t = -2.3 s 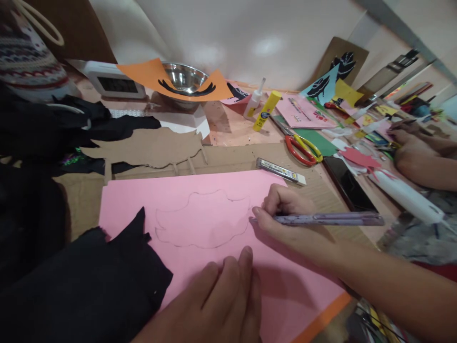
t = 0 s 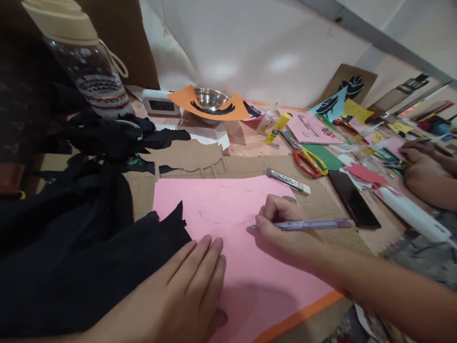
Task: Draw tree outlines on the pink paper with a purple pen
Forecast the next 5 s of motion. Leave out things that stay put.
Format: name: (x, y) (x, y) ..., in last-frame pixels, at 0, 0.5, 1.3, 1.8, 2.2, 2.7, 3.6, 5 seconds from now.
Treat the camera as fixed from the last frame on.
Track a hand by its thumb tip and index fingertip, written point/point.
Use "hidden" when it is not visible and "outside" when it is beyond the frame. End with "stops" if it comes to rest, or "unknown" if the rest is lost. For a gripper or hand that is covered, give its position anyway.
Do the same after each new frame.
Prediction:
left hand: (237, 299)/(243, 249) (225, 294)/(224, 257) (210, 305)/(222, 263) (207, 307)/(222, 264) (204, 310)/(219, 270) (207, 309)/(222, 269) (211, 307)/(223, 265) (220, 295)/(231, 263)
right hand: (248, 216)/(269, 223) (247, 217)/(265, 224) (246, 216)/(265, 224) (247, 221)/(268, 227) (247, 227)/(268, 230) (247, 211)/(268, 220) (247, 215)/(269, 224) (253, 221)/(270, 229)

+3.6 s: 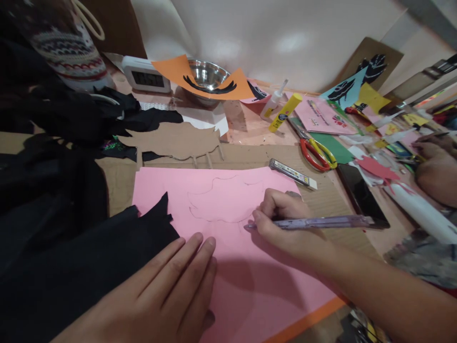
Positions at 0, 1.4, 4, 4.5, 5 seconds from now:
purple pen: (310, 223) (309, 228) (312, 223) (280, 279) (288, 279)
small gray eraser: (293, 195) (293, 195) (292, 192) (241, 230) (243, 229)
left hand: (200, 311)/(215, 267) (212, 297)/(225, 264) (194, 285)/(227, 264) (210, 282)/(231, 254) (215, 290)/(237, 258)
right hand: (245, 212)/(269, 223) (251, 219)/(271, 230) (286, 202)/(281, 197) (252, 249)/(250, 263) (254, 244)/(251, 258)

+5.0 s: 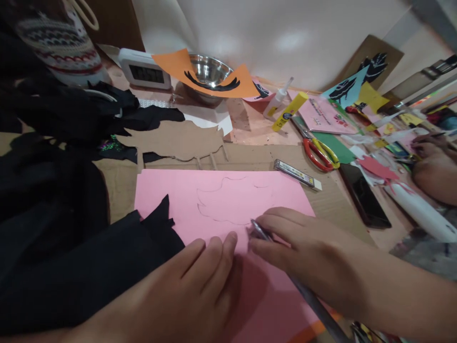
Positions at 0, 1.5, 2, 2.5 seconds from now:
purple pen: (300, 285) (297, 261) (336, 257) (399, 251)
small gray eraser: (251, 233) (254, 221) (274, 207) (301, 189)
left hand: (224, 297)/(244, 262) (232, 287)/(238, 262) unknown
right hand: (262, 249)/(260, 262) (277, 231)/(260, 252) unknown

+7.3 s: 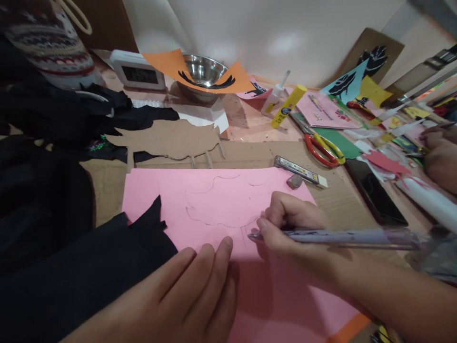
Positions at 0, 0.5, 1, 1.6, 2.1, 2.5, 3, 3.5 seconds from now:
purple pen: (333, 237) (336, 241) (333, 241) (333, 247) (333, 251) (335, 251) (340, 249) (342, 255)
right hand: (251, 224)/(279, 232) (251, 230)/(279, 237) (251, 230)/(278, 237) (251, 238)/(279, 244) (249, 241)/(276, 246) (252, 243)/(279, 248) (254, 235)/(281, 243) (254, 246)/(284, 252)

